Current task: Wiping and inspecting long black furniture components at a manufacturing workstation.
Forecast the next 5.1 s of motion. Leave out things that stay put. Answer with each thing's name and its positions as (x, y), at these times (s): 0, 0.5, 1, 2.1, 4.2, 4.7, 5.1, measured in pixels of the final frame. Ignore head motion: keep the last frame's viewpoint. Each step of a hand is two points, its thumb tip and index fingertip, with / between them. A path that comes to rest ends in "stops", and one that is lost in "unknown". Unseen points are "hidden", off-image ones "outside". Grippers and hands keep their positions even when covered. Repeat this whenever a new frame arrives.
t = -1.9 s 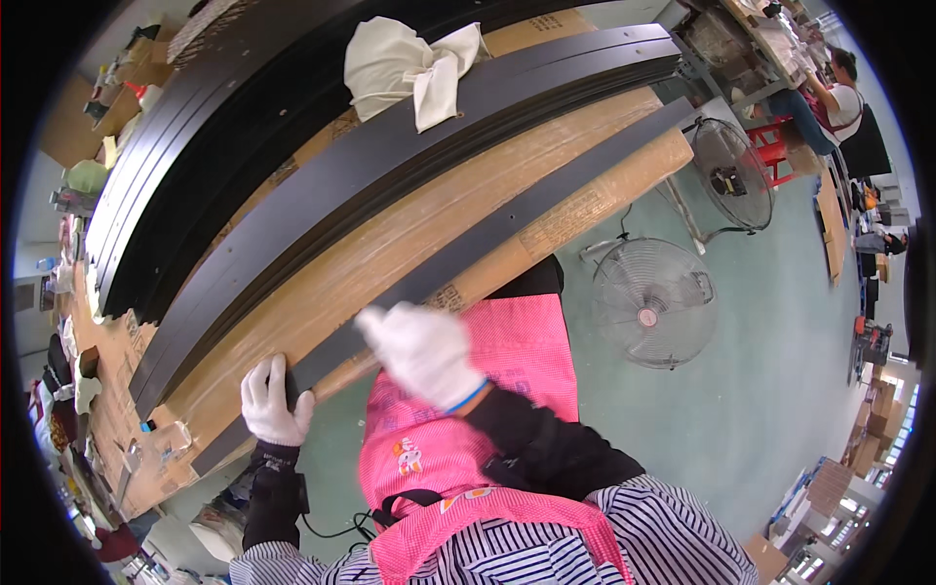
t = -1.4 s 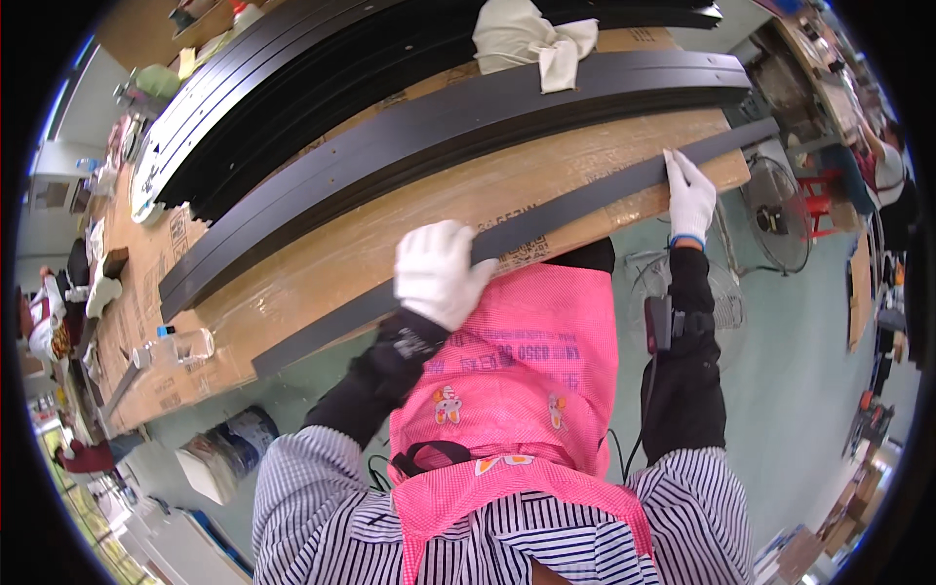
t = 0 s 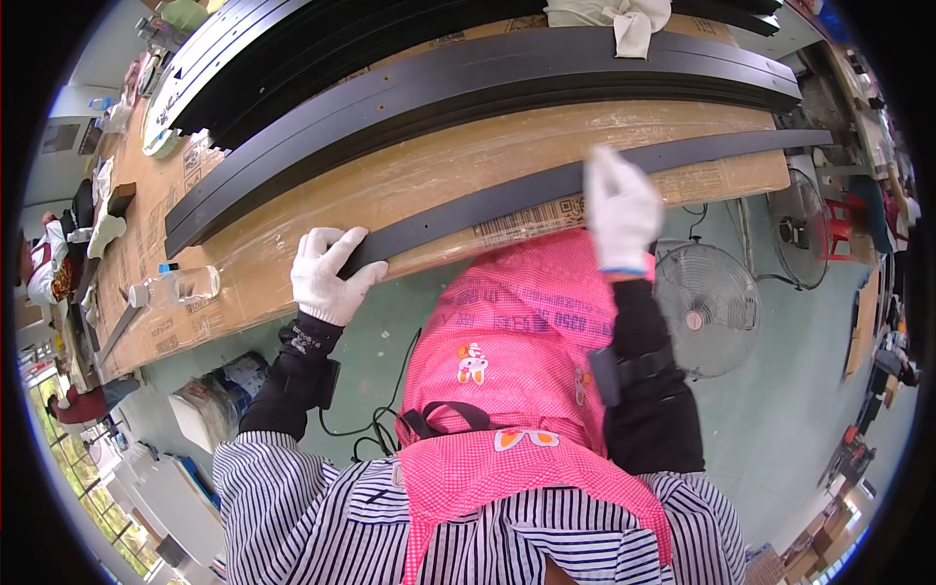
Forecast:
long black strip (first): (548, 186) (554, 187) (520, 198) (498, 200) (606, 187) (525, 241) (585, 217)
small dark scraper tool: hidden hidden hidden hidden (559, 226) (776, 179) (606, 299)
left hand: (373, 271)/(358, 236) (354, 278)/(341, 239) (374, 277)/(356, 239) (312, 290)/(312, 218) (473, 241)/(465, 204) (258, 411)/(246, 387) (395, 362)/(384, 318)
right hand: (587, 162)/(591, 161) (572, 177)/(576, 163) (444, 229)/(437, 208) (383, 243)/(377, 224) (573, 175)/(575, 177) (777, 163)/(764, 148) (616, 280)/(626, 258)

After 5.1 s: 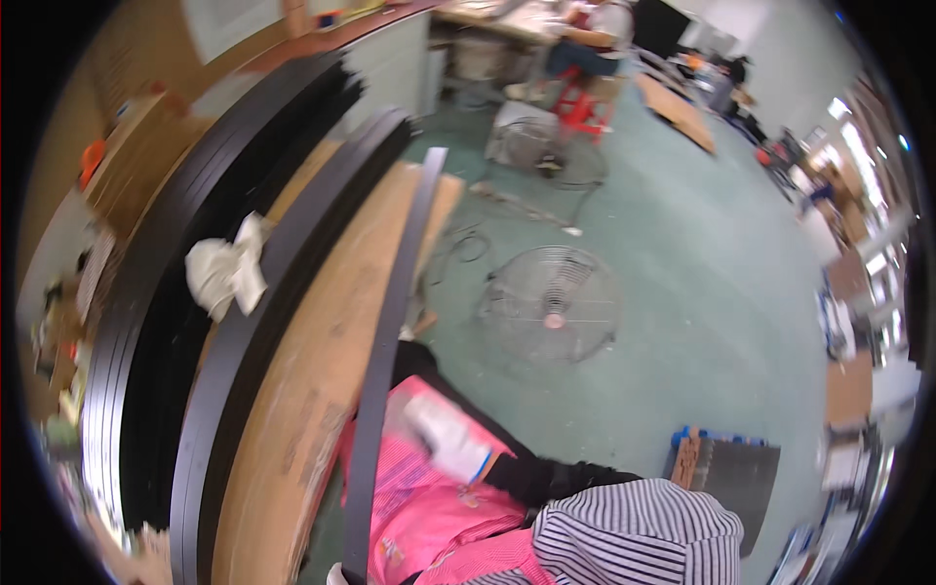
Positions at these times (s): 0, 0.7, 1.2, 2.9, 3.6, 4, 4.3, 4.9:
long black strip (first): (376, 388) (481, 361) (462, 353) (373, 484) (394, 470) (402, 512) (377, 516) (381, 516)
small dark scraper tool: (417, 436) (556, 218) (521, 238) hidden hidden hidden hidden hidden
left hand: (372, 580)/(338, 563) (353, 541)/(329, 526) (350, 537)/(330, 524) outside (401, 554)/(374, 544) outside/(417, 578) outside/(366, 582) (392, 584)/(374, 577)
right hand: (411, 417)/(397, 402) (572, 183)/(563, 189) (532, 200)/(522, 208) (488, 249)/(473, 247) (405, 313)/(385, 306) (419, 291)/(391, 291) (395, 346)/(385, 339) (390, 378)/(376, 366)

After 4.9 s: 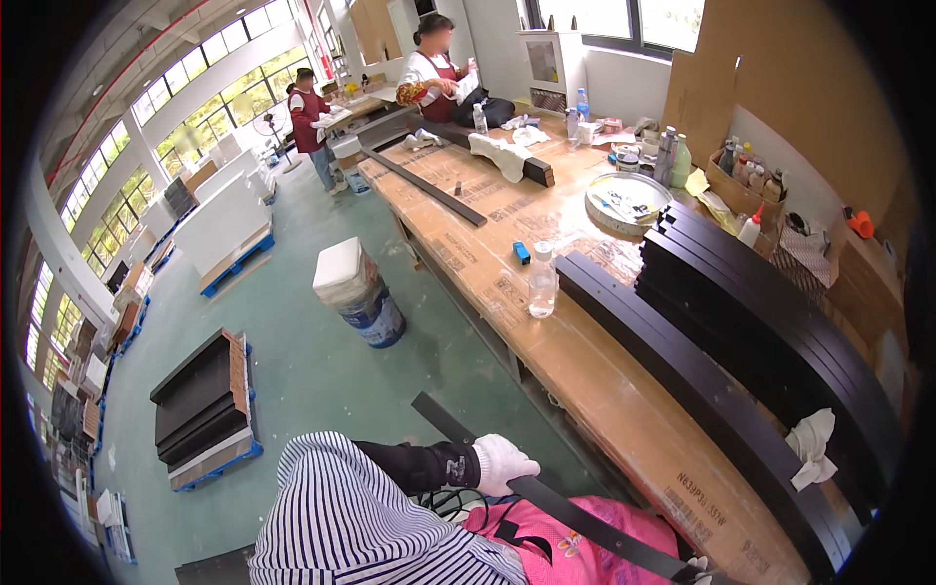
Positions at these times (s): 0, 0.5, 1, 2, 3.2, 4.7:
long black strip (first): (592, 526) (581, 533) (584, 536) (580, 529) (581, 531) (641, 551)

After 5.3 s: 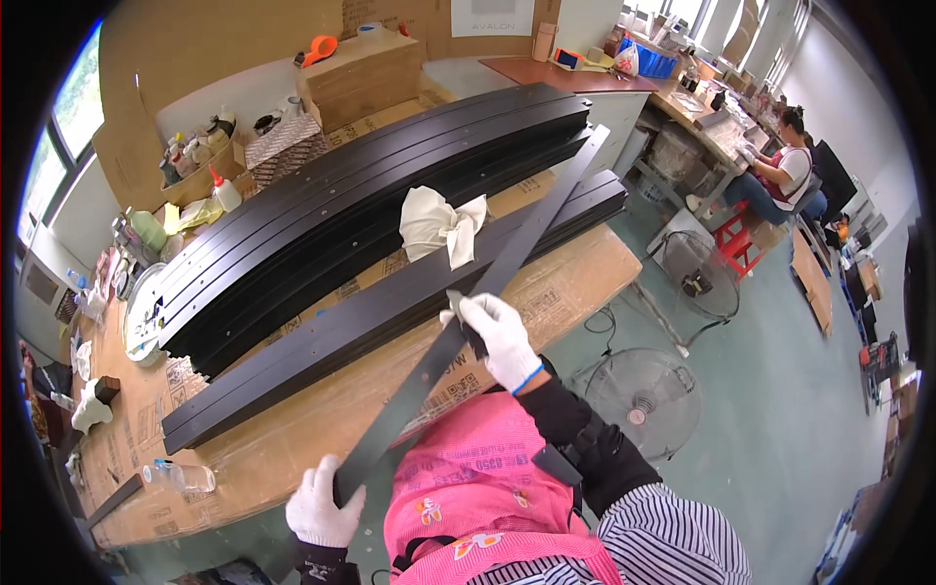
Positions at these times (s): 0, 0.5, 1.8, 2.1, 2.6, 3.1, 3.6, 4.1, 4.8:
long black strip (first): (436, 363) (361, 286) (342, 256) (328, 256) (345, 244) stops
long black strip (second): (388, 309) (388, 309) (388, 309) (388, 309) (388, 309) (388, 309) (388, 309) (376, 318) (448, 416)
white wiping cloth: (442, 224) (442, 224) (490, 358) (480, 350) (439, 374) (421, 345) (524, 357) (538, 371) (557, 374)
small dark scraper tool: (465, 322) (439, 301) hidden hidden hidden hidden hidden hidden hidden
left hand: (360, 494)/(333, 461) (268, 388)/(244, 347) (280, 304)/(263, 295) (262, 321)/(247, 322) (413, 387)/(392, 321) (426, 375)/(413, 347) (322, 372)/(299, 344) (315, 372)/(290, 352) (400, 480)/(374, 454)
right hand: (464, 300)/(460, 314) (428, 282)/(439, 290) (510, 367)/(515, 376) (493, 357)/(499, 367) (458, 352)/(445, 352) (436, 339)/(434, 326) (533, 329)/(514, 334) (542, 350)/(530, 347) (580, 352)/(563, 339)

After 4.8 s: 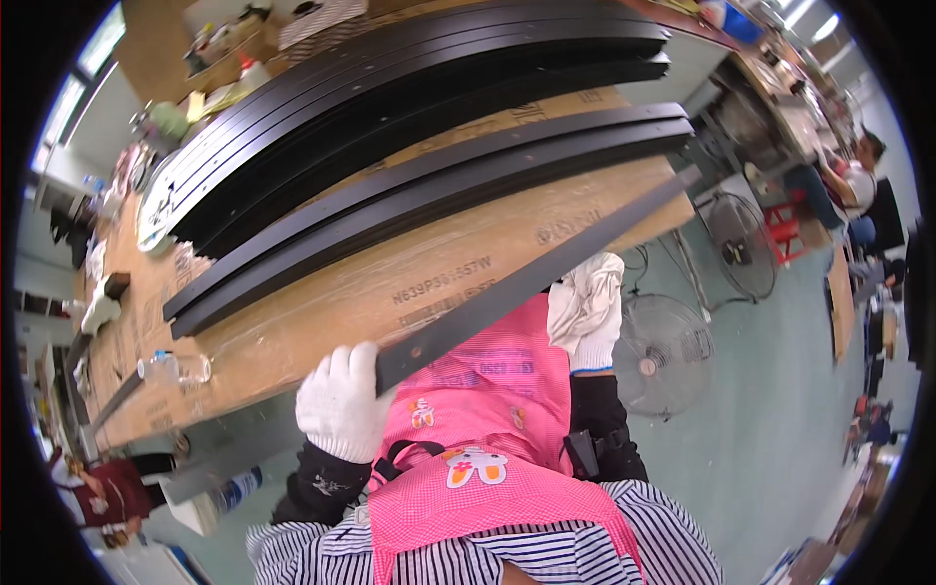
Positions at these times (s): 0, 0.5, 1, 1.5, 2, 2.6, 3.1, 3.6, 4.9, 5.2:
long black strip (second): (461, 320) (430, 348) (462, 330) (458, 326) (457, 327) (463, 328) (463, 324) (463, 313) (448, 290) (424, 306)
white wiping cloth: (584, 298) (451, 313) (688, 175) (640, 194) (584, 203) (651, 191) (619, 192) (514, 249) (532, 226) (467, 260)
left hand: (395, 385)/(370, 353) (327, 421)/(315, 415) (295, 430)/(288, 423) (291, 424)/(285, 415) (290, 422)/(285, 415) (291, 420)/(286, 412) (296, 422)/(285, 413) (318, 399)/(311, 385) (366, 345)/(359, 310) (260, 418)/(231, 387)
right hand: (613, 281)/(598, 263) (454, 344)/(456, 308) (683, 170)/(696, 176) (623, 200)/(630, 194) (588, 209)/(588, 207) (644, 190)/(656, 178) (612, 202)/(616, 189) (511, 283)/(507, 264) (515, 243)/(522, 229) (466, 270)/(465, 261)

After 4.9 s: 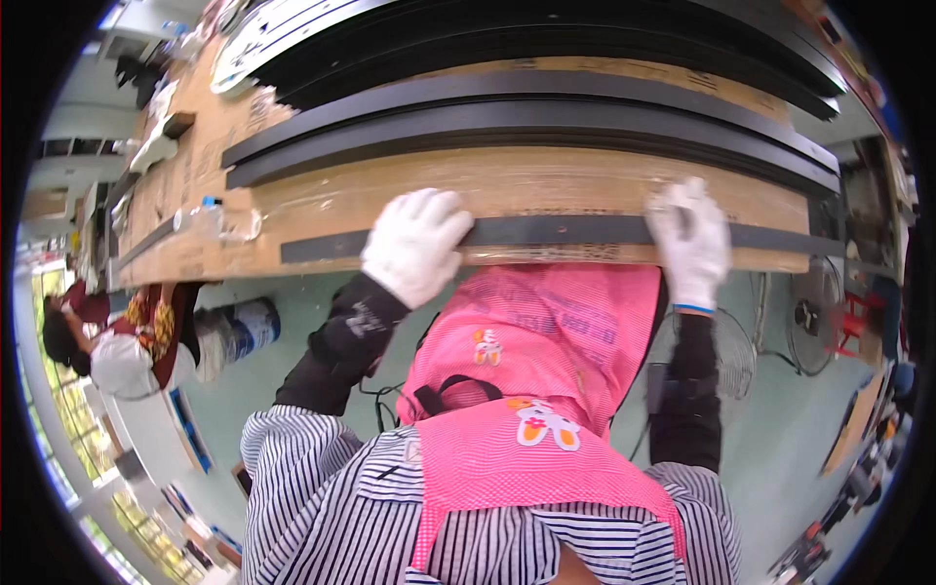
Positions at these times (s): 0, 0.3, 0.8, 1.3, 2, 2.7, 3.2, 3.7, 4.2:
long black strip (second): (563, 230) (530, 230) (539, 230) (547, 226) (557, 227) (544, 221) (534, 223) (536, 226) (555, 223)
white wiping cloth: (673, 203) (595, 206) (514, 208) (353, 223) (369, 248) (434, 223) (388, 227) (386, 217) (465, 210)
left hand: (449, 253)/(457, 214) (300, 291)/(279, 251) (314, 271)/(301, 243) (366, 256)/(355, 224) (372, 259)/(361, 226) (367, 260)/(358, 227) (365, 256)/(358, 225) (360, 255)/(351, 224) (350, 251)/(349, 216)
right hand: (648, 212)/(662, 200) (588, 215)/(592, 207) (506, 231)/(507, 230) (362, 259)/(355, 248) (385, 263)/(381, 240) (435, 257)/(430, 226) (402, 259)/(390, 234) (398, 246)/(390, 233) (473, 235)/(472, 216)

